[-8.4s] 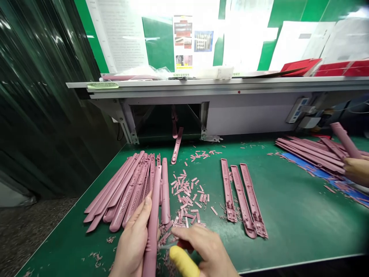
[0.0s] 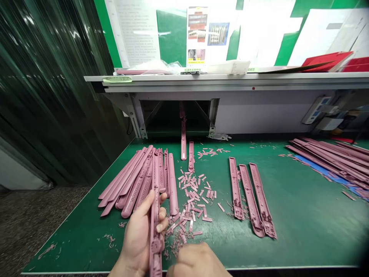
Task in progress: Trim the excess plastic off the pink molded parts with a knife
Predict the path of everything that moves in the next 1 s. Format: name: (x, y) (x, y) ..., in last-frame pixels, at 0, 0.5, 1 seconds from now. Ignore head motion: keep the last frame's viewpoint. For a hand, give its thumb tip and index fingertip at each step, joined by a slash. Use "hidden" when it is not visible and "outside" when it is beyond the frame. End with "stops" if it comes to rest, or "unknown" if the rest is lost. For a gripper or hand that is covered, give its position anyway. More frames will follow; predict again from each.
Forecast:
long pink molded part: (156, 219) (158, 212) (168, 212)
left hand: (159, 191)/(164, 193) (157, 191)/(165, 187) (179, 194)/(173, 182)

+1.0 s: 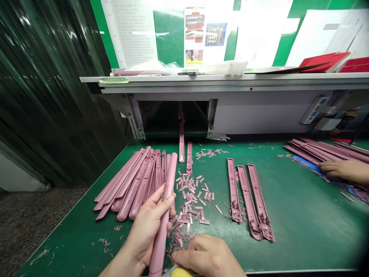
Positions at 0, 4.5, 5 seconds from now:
long pink molded part: (164, 215) (222, 169) (222, 169)
long pink molded part: (182, 144) (178, 173) (167, 174)
left hand: (175, 197)/(169, 184) (154, 181)/(151, 172) unknown
right hand: (176, 275)/(170, 259) (193, 184)/(192, 189) (231, 169)/(176, 196)

